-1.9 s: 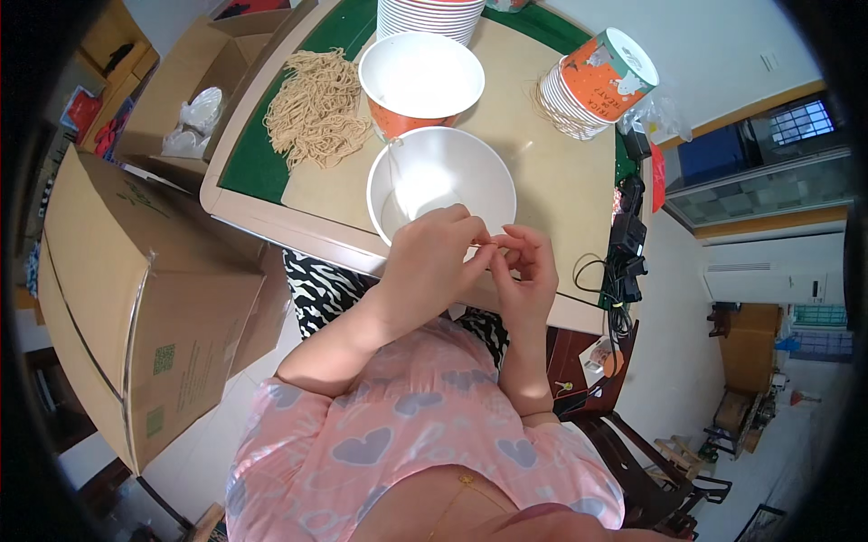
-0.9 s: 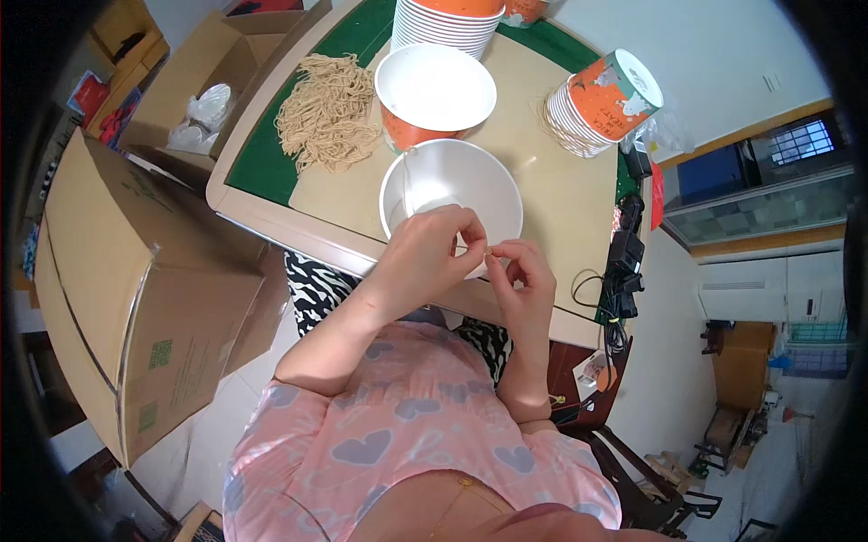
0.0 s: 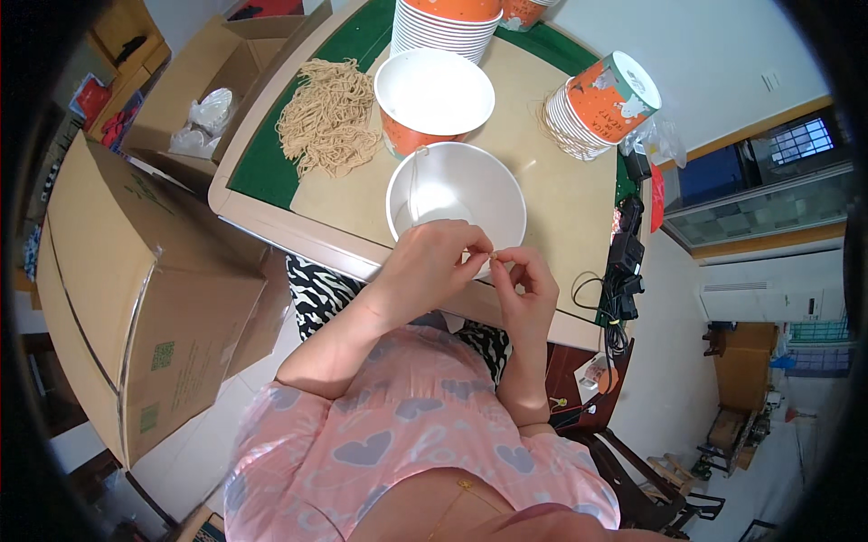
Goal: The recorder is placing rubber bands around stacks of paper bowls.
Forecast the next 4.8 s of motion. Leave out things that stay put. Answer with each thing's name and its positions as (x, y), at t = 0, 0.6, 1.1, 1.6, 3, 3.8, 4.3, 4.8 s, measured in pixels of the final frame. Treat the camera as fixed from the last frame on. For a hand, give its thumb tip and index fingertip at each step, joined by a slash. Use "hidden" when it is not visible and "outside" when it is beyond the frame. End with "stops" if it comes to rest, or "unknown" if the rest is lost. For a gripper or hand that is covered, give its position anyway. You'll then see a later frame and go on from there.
tan string: (491, 257) (495, 260) (498, 262) (504, 263) (517, 268) (514, 269) (504, 271) (492, 261)
left hand: (483, 256)/(482, 249) (488, 263)/(487, 251) (490, 264)/(490, 254) (493, 265)/(492, 253) (498, 269)/(499, 264) (502, 264)/(492, 260) (518, 252)/(487, 269) (507, 239)/(490, 261)
right hand: (493, 265)/(498, 257) (501, 266)/(508, 260) (500, 267)/(507, 262) (508, 268)/(514, 265) (526, 271)/(541, 260) (520, 275)/(523, 275) (499, 273)/(505, 269) (490, 270)/(499, 268)

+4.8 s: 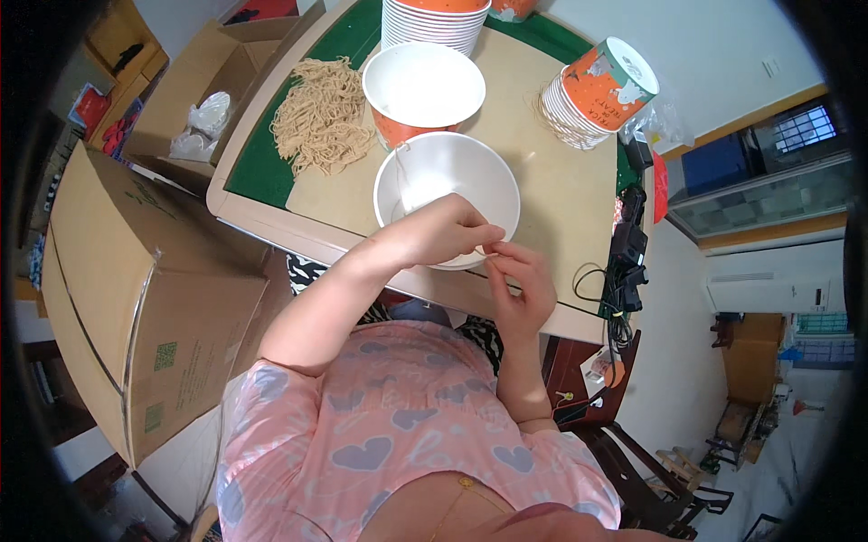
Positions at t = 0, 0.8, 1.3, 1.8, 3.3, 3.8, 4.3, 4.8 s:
left hand: (500, 231)/(485, 253) (495, 232)/(468, 256) (482, 257)/(478, 252) (487, 278)/(487, 268) (484, 268)/(481, 259) (479, 259)/(476, 250) (470, 252)/(466, 243) (467, 256)/(479, 222)
right hand: (484, 263)/(493, 260) (466, 263)/(472, 257) (490, 267)/(499, 264) (496, 265)/(492, 260) (500, 262)/(494, 255) (495, 260)/(490, 250) (479, 263)/(484, 251) (480, 252)/(489, 240)

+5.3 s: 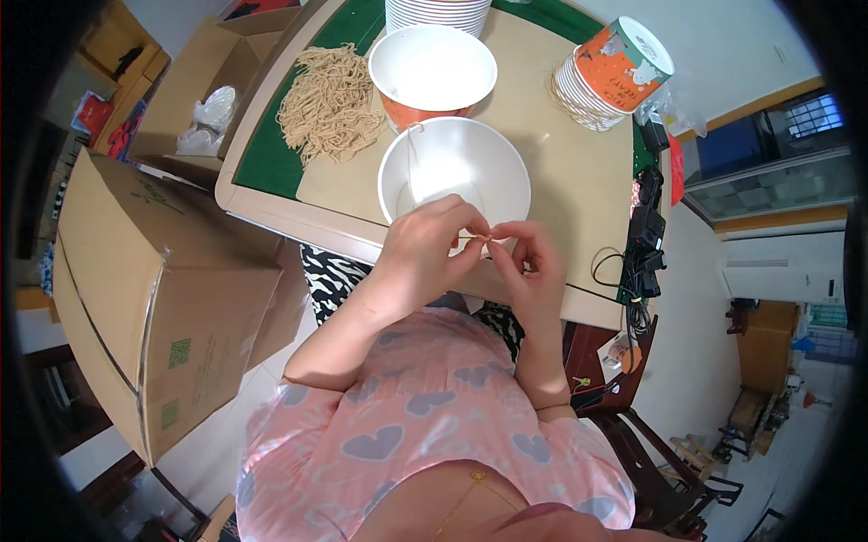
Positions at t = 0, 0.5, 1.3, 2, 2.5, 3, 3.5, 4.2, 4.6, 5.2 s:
tan string: (483, 238) (487, 241) (484, 238) (481, 233) (483, 227) (485, 234) (487, 228) (484, 226) (502, 229) (446, 166)
left hand: (477, 243)/(480, 231) (474, 242)/(473, 231) (477, 246)/(480, 224) (465, 233)/(465, 223) (473, 233)/(471, 223) (473, 232)/(469, 219) (471, 231)/(473, 211) (471, 222)/(467, 217) (494, 230)/(492, 220) (534, 224)/(535, 217)
right hand: (494, 243)/(502, 230) (489, 248)/(497, 236) (493, 241)/(493, 233) (486, 247)/(490, 233) (487, 236)/(498, 212) (491, 243)/(497, 236) (492, 237)/(496, 230) (493, 239)/(496, 236) (503, 235)/(507, 228) (516, 253)/(523, 246)

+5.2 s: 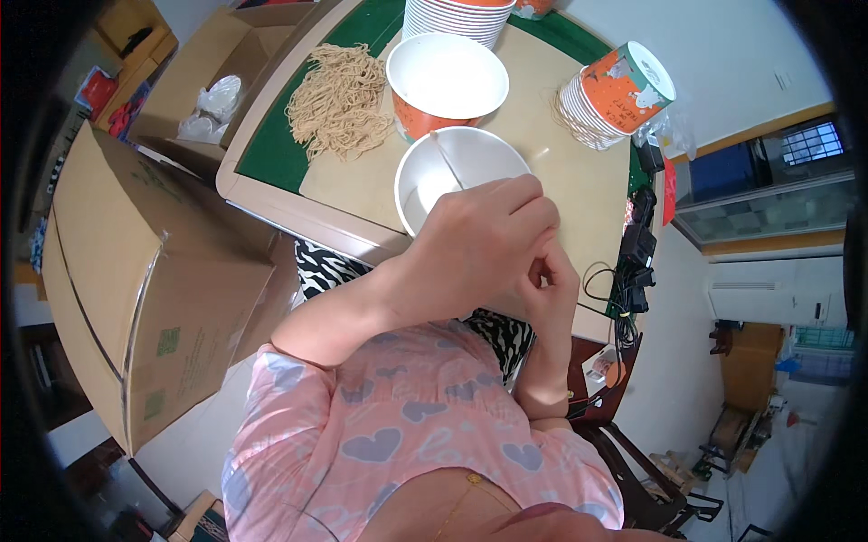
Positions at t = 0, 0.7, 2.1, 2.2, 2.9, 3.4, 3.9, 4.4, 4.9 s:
orange and white paper bowl: (458, 173) (484, 205) (619, 83) (621, 87) stops
orange and white paper bowl: (446, 85) (446, 85) (446, 85) (446, 85) (496, 113) (515, 158) stops
tan string: (454, 173) (493, 138) hidden hidden hidden hidden hidden hidden hidden
small bunch of tan strings: hidden hidden hidden hidden hidden (347, 136) (393, 194) (395, 199) (419, 220)
left hand: (538, 234)/(541, 228) (435, 137)/(438, 135) (449, 216)/(451, 211) (450, 215)/(451, 211) (418, 196)/(419, 194) (367, 157)/(362, 139) (413, 239)/(416, 231) (414, 236)/(415, 231) (402, 217)/(412, 208)
right hand: (514, 263)/(522, 256) (540, 182)/(537, 182) (637, 74)/(640, 64) (636, 78)/(640, 63) (517, 171)/(520, 160) (512, 260)/(513, 252) (444, 258)/(440, 250) (448, 239)/(448, 228) (437, 231)/(438, 221)

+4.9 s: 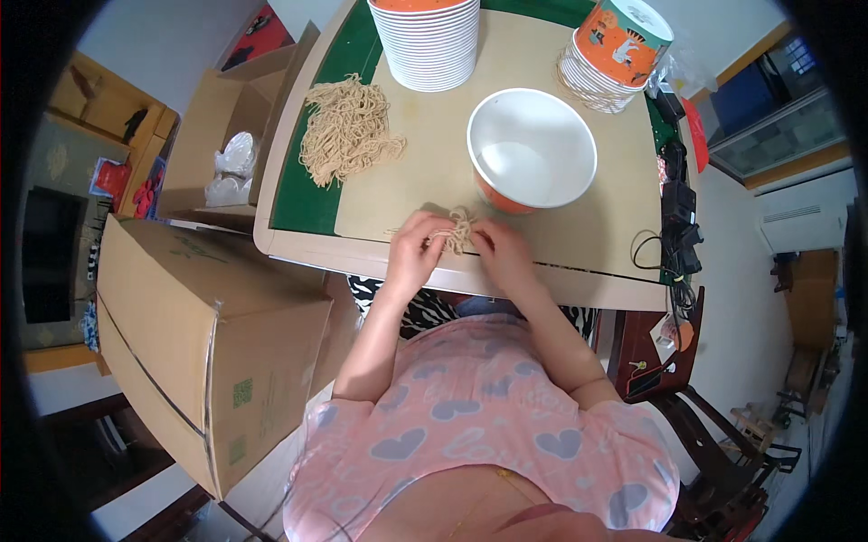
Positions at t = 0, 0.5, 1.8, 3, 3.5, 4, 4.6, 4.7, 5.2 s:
orange and white paper bowl: (530, 152) (530, 152) (530, 152) (530, 152) (517, 145) (511, 150) stops
tan string: (468, 234) (468, 193) (563, 252) (553, 221) (550, 201) stops
small bunch of tan strings: (456, 230) (345, 166) hidden hidden hidden hidden hidden hidden hidden
left hand: (438, 232)/(445, 221) (333, 171)/(336, 162) (558, 261)/(564, 248) (560, 217)/(566, 206) (536, 190)/(547, 188) (538, 198)/(546, 189) stops
right hand: (476, 236)/(475, 226) (617, 236)/(612, 235) (562, 263)/(568, 239) (555, 227)/(557, 227) (550, 202)/(550, 202) (551, 206)/(551, 206) (556, 208)/(556, 210) stops

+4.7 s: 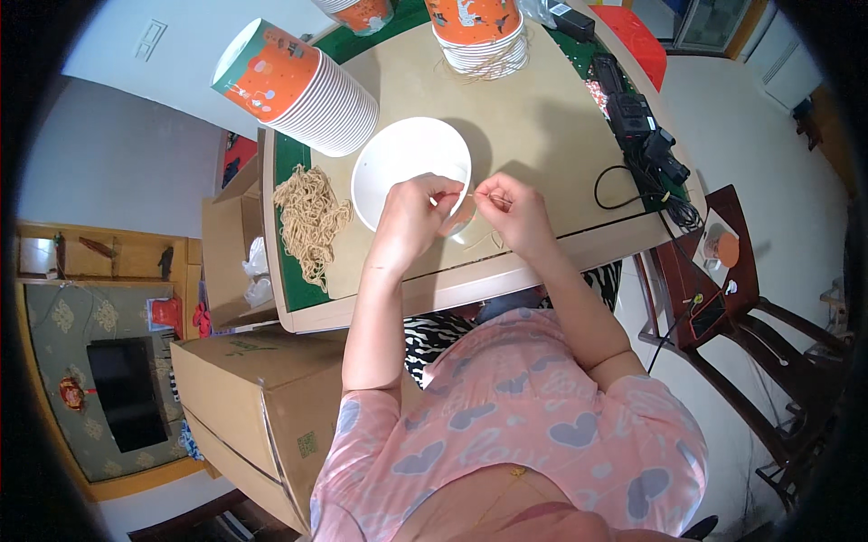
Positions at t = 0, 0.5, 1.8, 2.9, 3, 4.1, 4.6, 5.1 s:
tan string: (475, 195) (473, 197) (470, 197) (460, 186) (460, 186) (474, 179) (459, 186) (445, 194)
left hand: (451, 200)/(455, 188) (452, 202)/(456, 190) (443, 199)/(445, 197) (446, 197)/(460, 178) (446, 192)/(459, 176) (461, 192)/(463, 191) (441, 173)/(450, 193) (450, 178)/(435, 196)
right hand: (480, 199)/(483, 200) (478, 202)/(482, 203) (491, 204)/(486, 183) (474, 187)/(469, 182) (473, 187)/(469, 182) (487, 175)/(486, 169) (462, 193)/(458, 189) (454, 201)/(449, 198)

